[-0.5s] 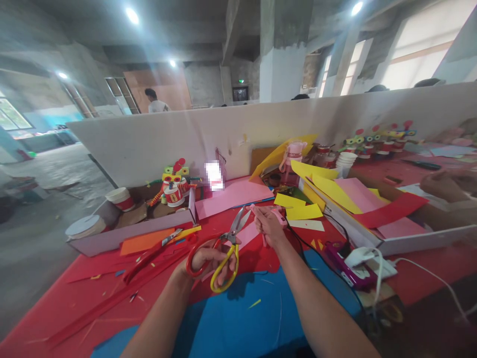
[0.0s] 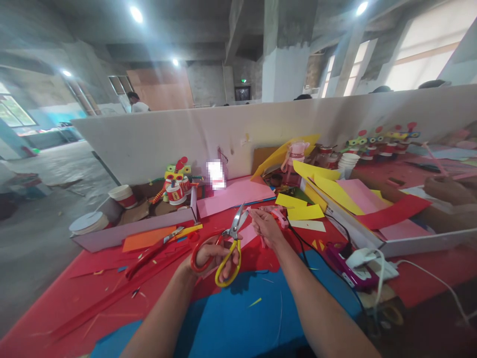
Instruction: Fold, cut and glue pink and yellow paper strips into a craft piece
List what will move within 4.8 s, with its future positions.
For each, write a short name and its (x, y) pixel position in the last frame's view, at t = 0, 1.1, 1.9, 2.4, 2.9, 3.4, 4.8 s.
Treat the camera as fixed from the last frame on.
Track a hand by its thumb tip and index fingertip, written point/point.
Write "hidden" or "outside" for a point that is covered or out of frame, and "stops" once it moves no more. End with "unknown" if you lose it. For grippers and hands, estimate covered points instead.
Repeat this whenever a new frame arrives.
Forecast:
scissors with red and yellow handles: (227, 241) (221, 232) (220, 227) stops
wide pink paper piece: (246, 236) (246, 236) (246, 236) (246, 236) (246, 236) (243, 237) (240, 204)
narrow pink paper strip: (258, 225) (258, 222) (255, 227) (230, 236) (232, 237) (245, 218) (232, 228)
left hand: (228, 253)/(244, 237) (228, 237)/(233, 235) (212, 236)/(218, 224) (233, 235)/(229, 237) (229, 229)/(225, 236) (238, 251)/(232, 245) (229, 213)/(232, 210)
right hand: (250, 211)/(248, 216) (252, 208)/(249, 213) (246, 211)/(242, 217) (227, 235)/(232, 247) (226, 237)/(231, 248) (244, 215)/(242, 225) (231, 229)/(233, 239)

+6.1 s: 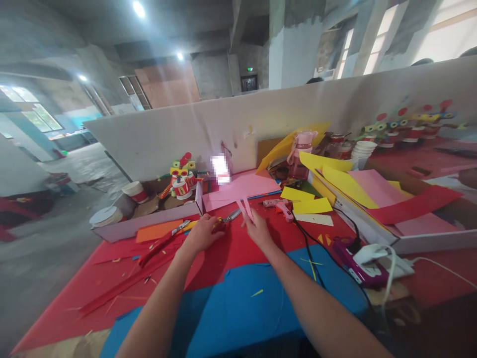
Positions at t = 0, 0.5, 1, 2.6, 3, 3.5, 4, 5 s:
scissors with red and yellow handles: (222, 221) (213, 215) (205, 218) (226, 212) (226, 219) (225, 223) stops
narrow pink paper strip: (249, 211) (244, 216) (239, 222) hidden (251, 211) stops
narrow pink paper strip: (242, 211) (242, 225) (239, 234) hidden hidden hidden hidden hidden
left hand: (219, 231)/(218, 227) (221, 212)/(226, 212) (223, 217)/(223, 224) (224, 226)/(226, 213) (221, 234)/(230, 217) (224, 235)/(230, 221) stops
right hand: (244, 213)/(243, 217) (236, 218)/(237, 224) (232, 227)/(235, 233) unknown

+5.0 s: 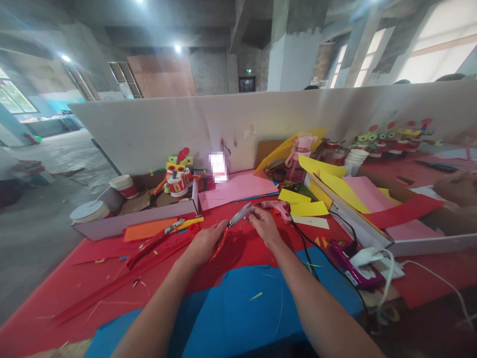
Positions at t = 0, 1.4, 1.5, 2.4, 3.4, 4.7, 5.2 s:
scissors with red and yellow handles: (229, 225) (209, 227) stops
narrow pink paper strip: (251, 213) (265, 229) (265, 229) (251, 221) (198, 223) (220, 233) (217, 237)
narrow pink paper strip: hidden (224, 251) (222, 253) (196, 216) hidden (206, 222) (206, 222)
yellow paper strip: (191, 222) (191, 222) (191, 222) hidden (217, 217) (249, 217) (257, 231)
left hand: (221, 238)/(230, 224) (240, 233)/(234, 235) (241, 236)/(235, 240) (199, 221)/(201, 224) (219, 218)/(215, 220) (228, 212)/(229, 217) (219, 212)/(226, 219)
right hand: (247, 213)/(245, 219) (230, 228)/(237, 231) (231, 228)/(237, 233) (257, 222)/(255, 223) (224, 223)/(219, 222) (247, 215)/(245, 218) (248, 214)/(245, 220)

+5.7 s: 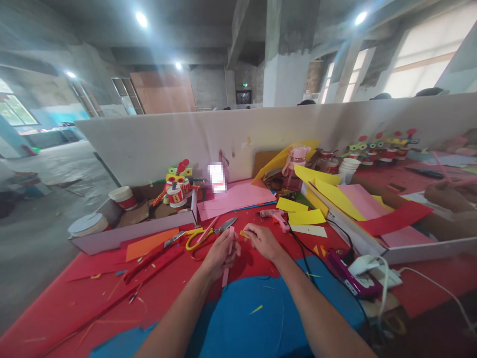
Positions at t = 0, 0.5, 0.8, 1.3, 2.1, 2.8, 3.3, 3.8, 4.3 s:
yellow paper strip: (246, 236) (257, 259) stops
pink hot glue gun: (277, 215) (271, 214) (273, 214) (273, 208) (270, 227) (266, 231) (260, 236) stops
right hand: (245, 231)/(245, 238) (265, 223)/(266, 221) (282, 222)/(279, 214) (274, 212)/(277, 217) (267, 236)/(265, 242) (266, 240)/(263, 238) (261, 246)/(257, 234) stops

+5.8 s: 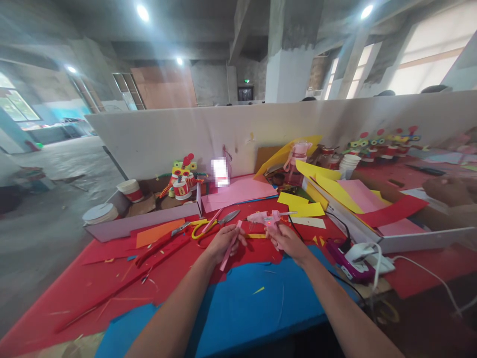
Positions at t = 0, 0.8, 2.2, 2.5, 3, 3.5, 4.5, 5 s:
narrow pink paper strip: (231, 246) (230, 239) (233, 248) (232, 248) (233, 248) (234, 248) (232, 221) (257, 214)
yellow paper strip: (258, 236) (258, 236) (250, 220) (250, 219) (250, 220) (250, 219) (237, 196) (234, 200)
pink hot glue gun: (266, 220) hidden (276, 211) stops
left hand: (242, 227)/(244, 233) (237, 221)/(240, 225) (246, 224)/(244, 231) (247, 224)/(245, 232) (246, 225)/(245, 231) (247, 225)/(246, 231) (218, 211)/(216, 214) (237, 221)/(234, 223)

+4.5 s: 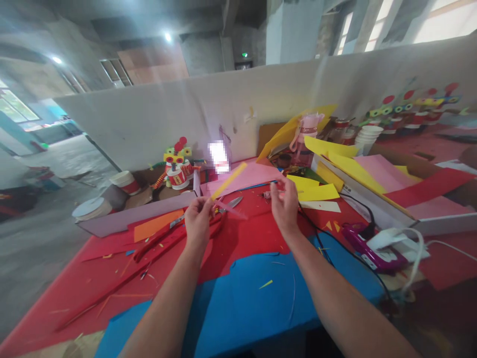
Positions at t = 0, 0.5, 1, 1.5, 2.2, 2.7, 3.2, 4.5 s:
narrow pink paper strip: (231, 210) (259, 201) (257, 205) (257, 205) (257, 203) (257, 203) (258, 203) (242, 219)
yellow paper strip: (229, 181) (228, 187) (225, 195) (222, 195) (226, 192) stops
left hand: (214, 200)/(213, 203) (236, 210)/(233, 212) (236, 211)/(233, 214) (236, 211)/(233, 215) (239, 212)/(238, 217) stops
right hand: (271, 186)/(271, 181) (235, 210)/(234, 210) (234, 215)/(235, 217) (233, 217)/(236, 217) (237, 212)/(239, 217) (238, 212)/(239, 215) stops

